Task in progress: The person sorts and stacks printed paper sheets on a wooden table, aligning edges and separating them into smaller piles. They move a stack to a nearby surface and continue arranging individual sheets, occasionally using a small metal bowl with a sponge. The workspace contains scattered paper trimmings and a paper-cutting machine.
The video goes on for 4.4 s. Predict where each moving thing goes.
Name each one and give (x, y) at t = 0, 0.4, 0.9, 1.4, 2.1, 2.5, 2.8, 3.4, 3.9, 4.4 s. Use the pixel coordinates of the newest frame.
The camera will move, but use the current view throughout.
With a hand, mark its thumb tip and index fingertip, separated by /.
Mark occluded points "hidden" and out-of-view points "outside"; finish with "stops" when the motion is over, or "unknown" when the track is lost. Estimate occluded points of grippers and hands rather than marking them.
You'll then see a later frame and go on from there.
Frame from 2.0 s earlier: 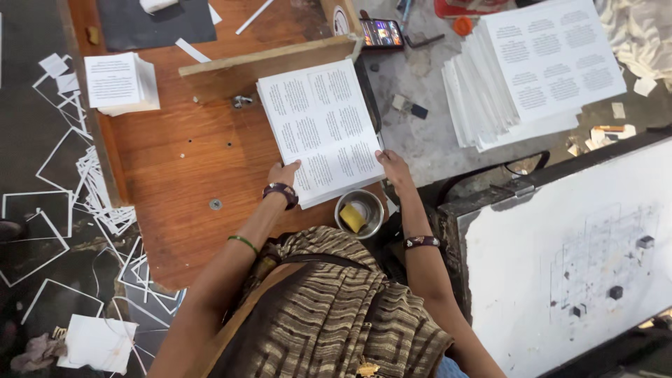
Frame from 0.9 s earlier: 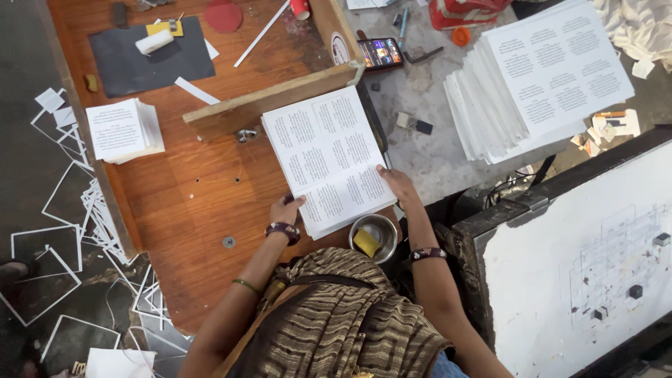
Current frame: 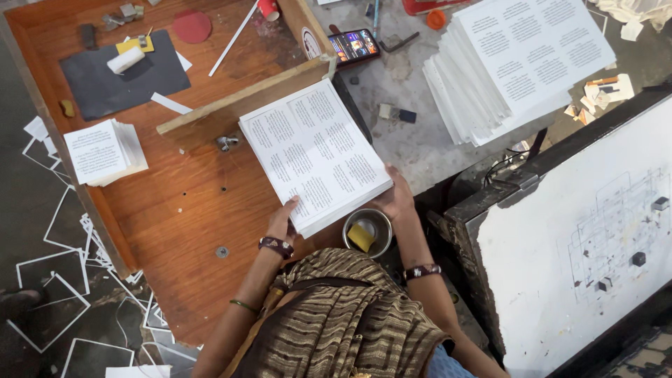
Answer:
thick stack of printed sheets: (314, 155) (327, 160) (351, 179) (333, 178) (303, 186) (295, 182) (298, 192) (302, 208) (297, 252) (270, 254)
left hand: (295, 198)/(300, 200) (321, 205)/(319, 201) (241, 182)/(283, 180) (241, 174)/(271, 178) (218, 192)/(233, 184) (227, 199)/(224, 181) (235, 205)/(205, 179) (249, 226)/(245, 204) (225, 280)/(229, 260) (204, 334)/(180, 302)
right hand: (389, 161)/(374, 161) (353, 190)/(353, 184) (388, 201)/(393, 189) (382, 190)/(380, 181) (351, 165)/(345, 155) (345, 177)/(352, 140) (345, 179)/(358, 135) (356, 186)/(346, 171) (363, 220)/(353, 205) (337, 220)/(332, 186)

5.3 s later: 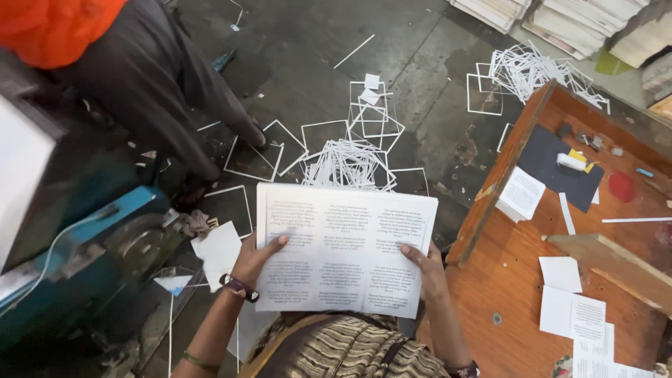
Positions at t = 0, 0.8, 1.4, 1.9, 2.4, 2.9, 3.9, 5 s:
thick stack of printed sheets: (342, 250) (423, 49) outside outside outside outside outside outside
left hand: (287, 238)/(287, 229) (366, 75)/(358, 79) outside outside outside outside outside outside
right hand: (404, 248)/(402, 237) (466, 87)/(459, 85) outside outside outside outside outside outside

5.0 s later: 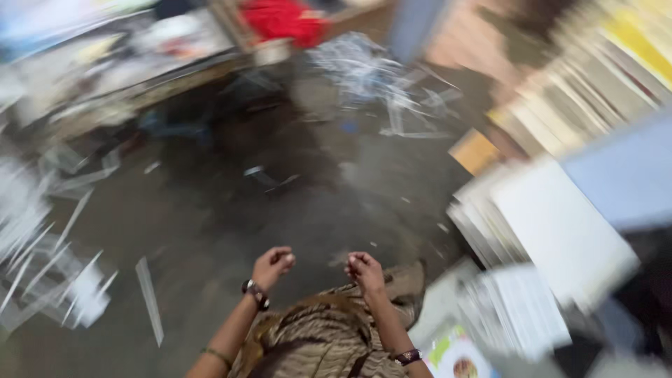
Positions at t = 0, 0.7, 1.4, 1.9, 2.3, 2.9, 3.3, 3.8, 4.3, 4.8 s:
left hand: (291, 257)/(291, 251) outside outside outside outside outside outside outside outside outside
right hand: (353, 256)/(351, 258) (37, 224)/(30, 220) outside outside outside outside outside outside outside outside

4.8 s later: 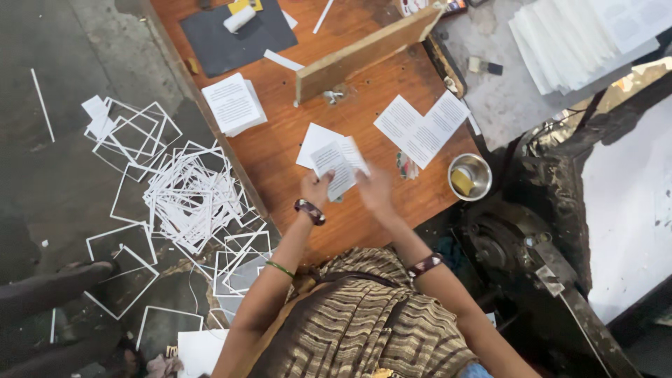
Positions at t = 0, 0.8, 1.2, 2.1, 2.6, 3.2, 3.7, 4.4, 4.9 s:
small printed card with blank back: (317, 145) (317, 145) (317, 145) (331, 196) (310, 199) (315, 200) (300, 204) (293, 178) (290, 184)
small printed card: (332, 170) (309, 164) (301, 191) (306, 210) (288, 192) (289, 194) (273, 201) (265, 176) (267, 182)
small printed card: (355, 159) (361, 169) (357, 165) (357, 165) (350, 167) (360, 172) (356, 198) stops
printed piece of joined cards: (413, 132) (413, 132) (413, 132) (413, 132) (413, 132) (413, 132) (403, 124) (378, 134) (347, 152)
folded printed card pair: (448, 113) (448, 113) (448, 113) (448, 113) (448, 113) (448, 113) (448, 113) (422, 114) (349, 106)
left hand: (332, 169)/(333, 166) (304, 164)/(303, 162) (291, 192)/(288, 186) (293, 204)/(300, 197) (294, 192)/(289, 187) (293, 191)/(288, 185) (277, 202)/(270, 197) (292, 194)/(272, 187) (346, 222)/(338, 205)
right hand: (355, 169)/(355, 160) (354, 158)/(351, 145) (328, 172)/(336, 174) (326, 180)/(326, 183) (355, 175)/(340, 138) (344, 183)/(341, 149) (360, 135)/(379, 105) (354, 136)/(377, 111) (303, 155)/(302, 130)

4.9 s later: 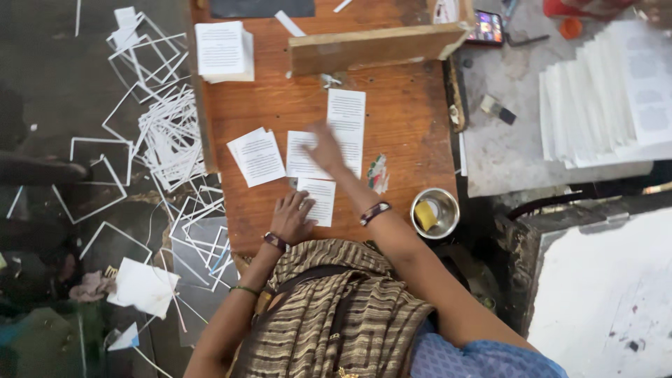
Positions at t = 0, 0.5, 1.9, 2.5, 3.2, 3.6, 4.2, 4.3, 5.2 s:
printed piece of joined cards: (328, 153) (328, 158) (328, 155) (342, 156) (333, 160) (339, 161) (369, 196) (371, 194) (287, 188)
folded printed card pair: (346, 108) (347, 109) (338, 104) (281, 126) (290, 142) (280, 139) (279, 150) stops
left hand: (313, 222)/(312, 202) (345, 216)/(350, 176) (346, 213)/(349, 171) (354, 208)/(352, 173) (325, 178)/(321, 158) (293, 163)/(274, 141) (347, 183)/(365, 182) (351, 186)/(357, 182) (285, 170)/(277, 159)
right hand: (290, 140)/(298, 115) (338, 130)/(343, 72) (342, 101)/(338, 84) (291, 133)/(289, 132) (342, 172)/(352, 130) (348, 158)/(359, 141) (388, 187)/(388, 175) (392, 187)/(391, 177) (332, 186)/(353, 167)

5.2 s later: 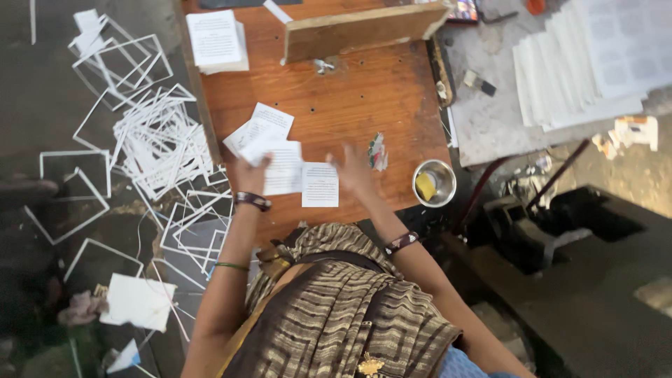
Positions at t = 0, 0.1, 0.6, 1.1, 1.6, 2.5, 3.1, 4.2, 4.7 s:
small printed card: (320, 185) (320, 185) (311, 184) (307, 197) (252, 148) hidden hidden hidden (263, 146)
printed piece of joined cards: (276, 167) (250, 137) (245, 155) (245, 155) hidden hidden hidden hidden hidden
single large printed sheet: (635, 252) (635, 252) (635, 252) (635, 252) (635, 252) (635, 252) (635, 252) (635, 252) (529, 183)
left hand: (272, 149)/(263, 140) (251, 134)/(228, 121) (298, 190)/(301, 164) (299, 190)/(302, 168) (237, 124)/(233, 108) (326, 215)/(326, 179) (332, 211)/(326, 167) (462, 236)/(479, 238) (485, 166)/(483, 159)
right hand: (321, 159)/(339, 139) (311, 195)/(327, 166) (302, 210)/(316, 182) (312, 190)/(331, 173) (379, 178)/(408, 167) (389, 188)/(401, 175) (388, 190)/(396, 177) (551, 202)/(571, 206) (493, 218)/(522, 211)

